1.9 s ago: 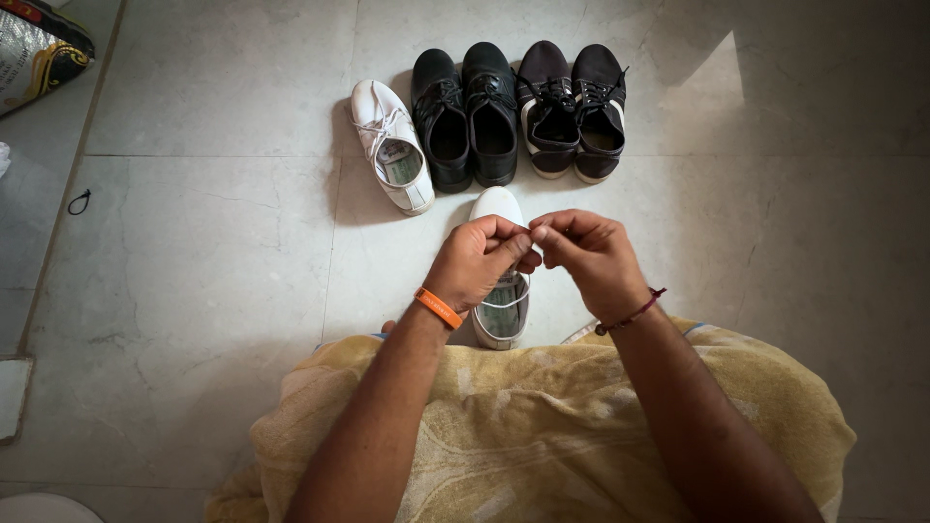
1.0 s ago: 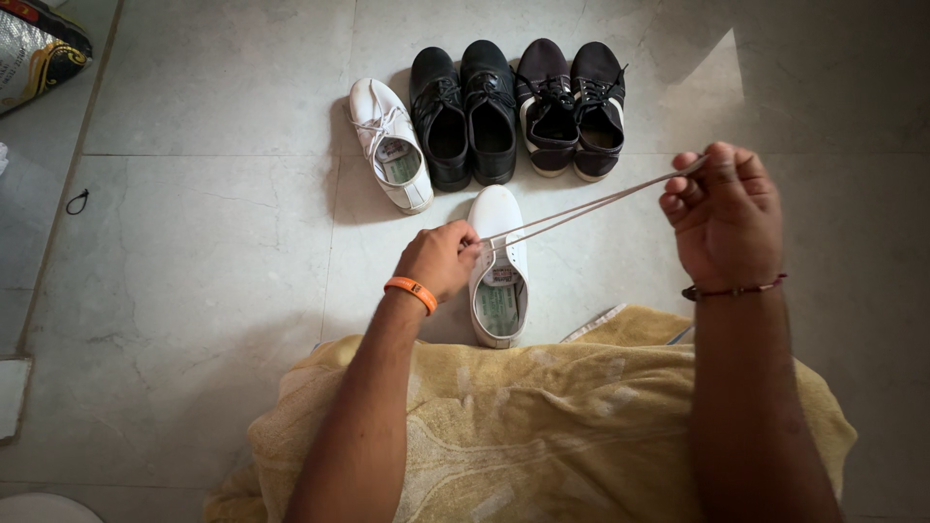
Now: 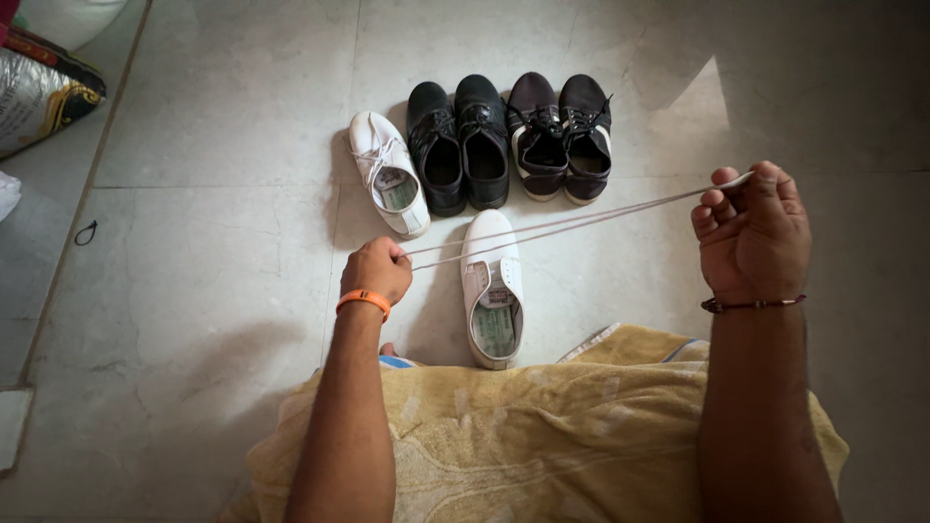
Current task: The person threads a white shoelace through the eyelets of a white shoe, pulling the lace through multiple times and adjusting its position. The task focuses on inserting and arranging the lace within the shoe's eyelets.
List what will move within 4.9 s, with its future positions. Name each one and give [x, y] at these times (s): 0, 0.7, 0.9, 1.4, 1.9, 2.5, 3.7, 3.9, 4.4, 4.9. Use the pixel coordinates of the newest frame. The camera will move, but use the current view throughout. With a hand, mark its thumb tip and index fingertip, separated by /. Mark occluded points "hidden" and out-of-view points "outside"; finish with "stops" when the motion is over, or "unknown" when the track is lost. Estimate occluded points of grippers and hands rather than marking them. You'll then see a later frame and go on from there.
white shoelace: [570, 222] [566, 227] [566, 227] [559, 239] [515, 278] [518, 327] [523, 291] stops
left hand: [407, 257]/[401, 260] [392, 259]/[385, 264] [398, 259]/[390, 267] [421, 249]/[410, 264] [443, 264]/[441, 270] [470, 284]/[457, 296] [443, 267]/[441, 262] stops
right hand: [770, 169]/[761, 169] [804, 170]/[787, 177] [804, 172]/[788, 176] [745, 173]/[737, 181] [591, 232]/[589, 229] [566, 261]/[574, 261] [612, 217]/[613, 222] [610, 219]/[613, 223] [606, 220]/[609, 225] [603, 223]/[606, 228]

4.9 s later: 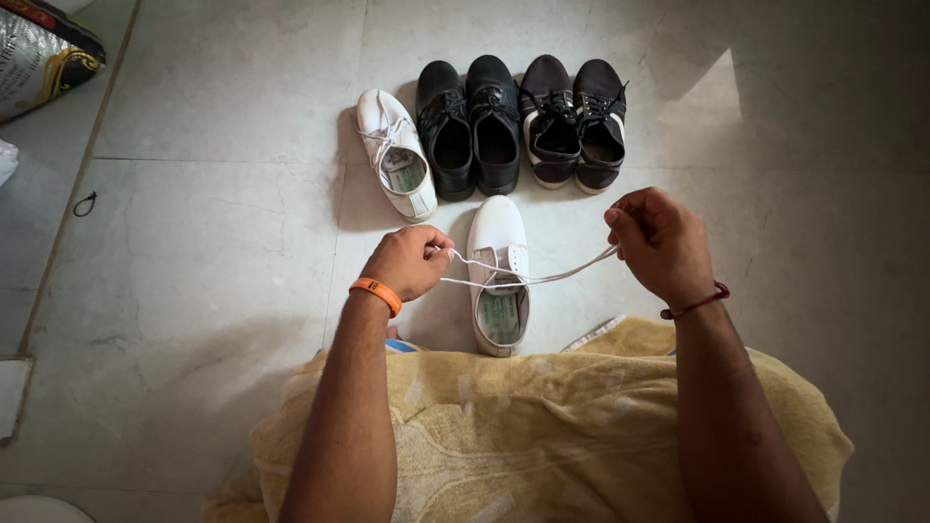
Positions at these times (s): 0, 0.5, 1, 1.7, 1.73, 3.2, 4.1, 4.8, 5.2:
white shoelace: [529, 280] [528, 279] [528, 282] [527, 280] [529, 282] [533, 276] [530, 280] [526, 279] [549, 234]
left hand: [450, 253]/[447, 247] [444, 254]/[444, 247] [441, 256]/[443, 245] [439, 255]/[441, 246] [439, 255]/[441, 246] [443, 251]/[442, 243] [439, 252]/[443, 239] [435, 243]/[440, 232] [418, 246]/[422, 241]
right hand: [610, 212]/[613, 217] [617, 209]/[620, 214] [620, 206]/[621, 212] [616, 206]/[618, 212] [616, 206]/[617, 213] [615, 207]/[618, 211] [611, 209]/[613, 214] [614, 211]/[614, 212] [718, 171]/[713, 176]

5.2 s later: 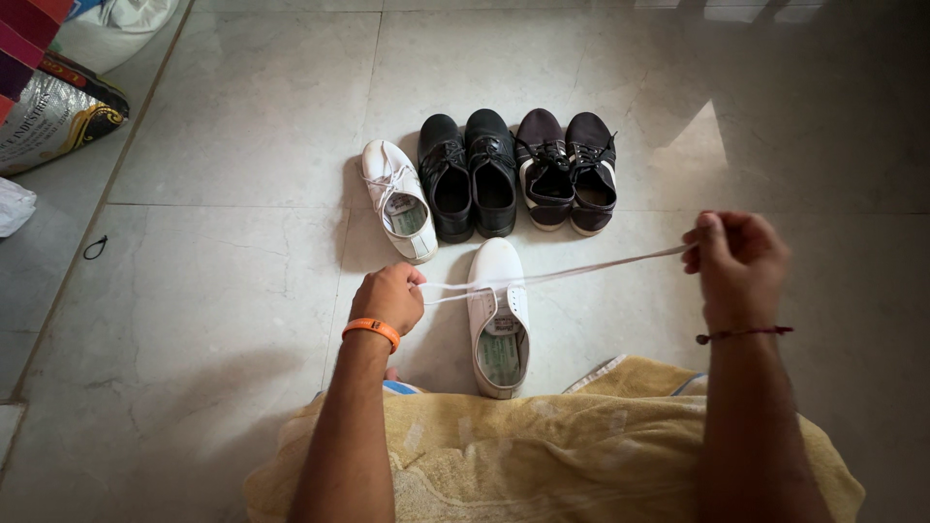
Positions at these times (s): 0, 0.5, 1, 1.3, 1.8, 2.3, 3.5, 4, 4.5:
white shoelace: [545, 278] [622, 320] [582, 323] [574, 331] [569, 329] [558, 336] [561, 343] [554, 349] [553, 355]
left hand: [417, 288]/[420, 283] [503, 369]/[505, 356] [549, 300]/[552, 279] [552, 301]/[556, 289] [545, 292]/[543, 285] [544, 289]/[543, 283] [499, 323]/[496, 283] [513, 320]/[510, 296] [512, 321]/[512, 298]
right hand: [705, 220]/[701, 224] [754, 203]/[747, 210] [566, 274]/[567, 269] [559, 284]/[553, 282] [564, 277]/[560, 279] [551, 283]/[545, 283] [539, 296]/[535, 289] [535, 298]/[536, 295] [529, 302]/[530, 295]

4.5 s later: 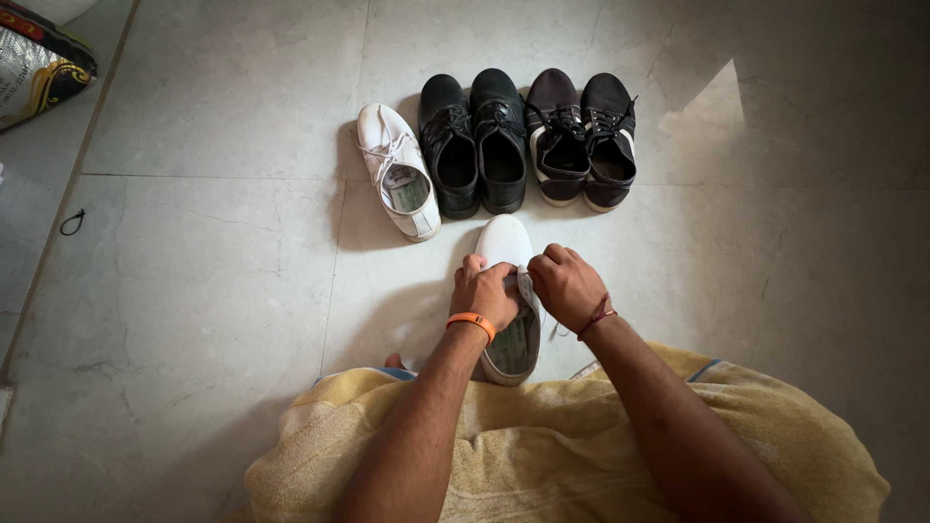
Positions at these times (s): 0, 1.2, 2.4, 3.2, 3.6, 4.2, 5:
white shoelace: [555, 328] [551, 326] [585, 310] [461, 255] [418, 252] [433, 263] [483, 269]
left hand: [513, 295]/[513, 271] [496, 273]/[491, 266] [481, 265]/[481, 276] [398, 227]/[409, 230] [235, 225]/[255, 219] [154, 227]/[135, 218] [478, 274]/[478, 267]
right hand: [531, 275]/[532, 268] [507, 275]/[507, 267] [493, 277]/[494, 276] [510, 290]/[520, 248] [539, 259]/[546, 233] [632, 212]/[625, 188] [531, 273]/[529, 266]

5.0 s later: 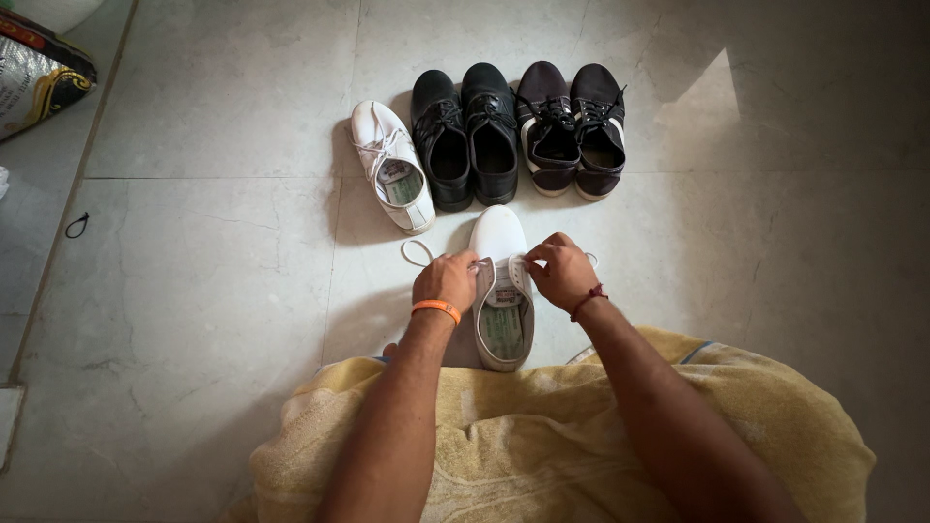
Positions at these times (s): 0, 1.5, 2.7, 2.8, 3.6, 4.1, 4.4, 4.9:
white shoelace: [480, 263] [448, 280] [534, 234] [533, 234] [540, 231] [497, 264] [482, 261] [423, 263]
left hand: [475, 268]/[475, 261] [379, 163]/[390, 146] [581, 76]/[588, 70] [576, 75]/[584, 69] [457, 64]/[475, 52] [416, 163]/[419, 157] [470, 257]/[468, 247] [493, 299]/[471, 266]
right hand: [528, 266]/[526, 258] [620, 135]/[619, 139] [622, 71]/[623, 75] [619, 66]/[623, 66] [639, 36]/[633, 44] [547, 156]/[539, 148] [512, 237]/[510, 228] [508, 269]/[506, 265]

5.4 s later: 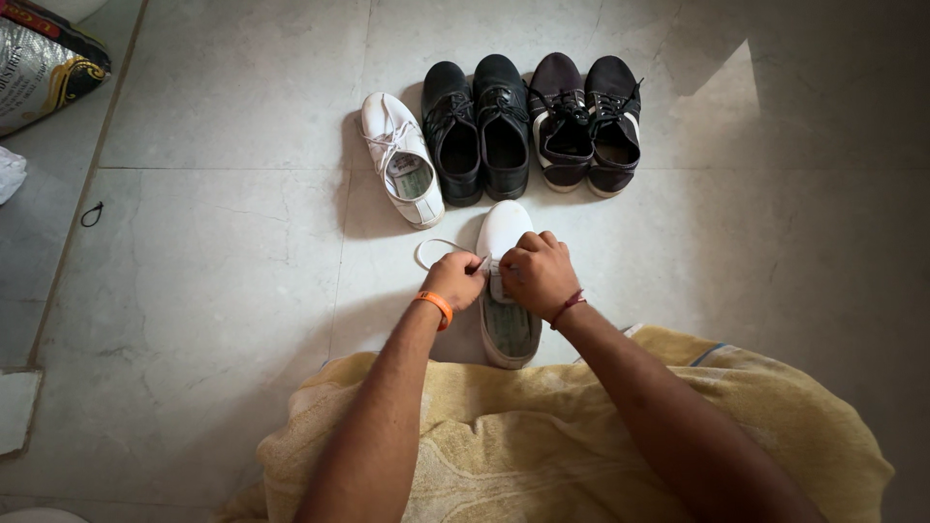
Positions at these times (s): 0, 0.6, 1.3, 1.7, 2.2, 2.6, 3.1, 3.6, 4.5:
white shoelace: [436, 247] [438, 245] [480, 258] [467, 245] [464, 244] [468, 245] [463, 243] [429, 236] [423, 289]
left hand: [484, 272]/[482, 267] [493, 266]/[483, 271] [466, 251]/[464, 253] [426, 222]/[425, 225] [401, 198]/[405, 205] [411, 200]/[415, 205] [400, 193]/[405, 200] [301, 179]/[315, 179] [349, 280]/[339, 294]
right hand: [507, 273]/[505, 267] [504, 273]/[504, 264] [513, 286]/[527, 249] [512, 288]/[538, 270] [540, 245]/[553, 245] [537, 251]/[532, 239] [525, 240]/[520, 235] [520, 251]/[507, 247] [544, 241]/[535, 234]

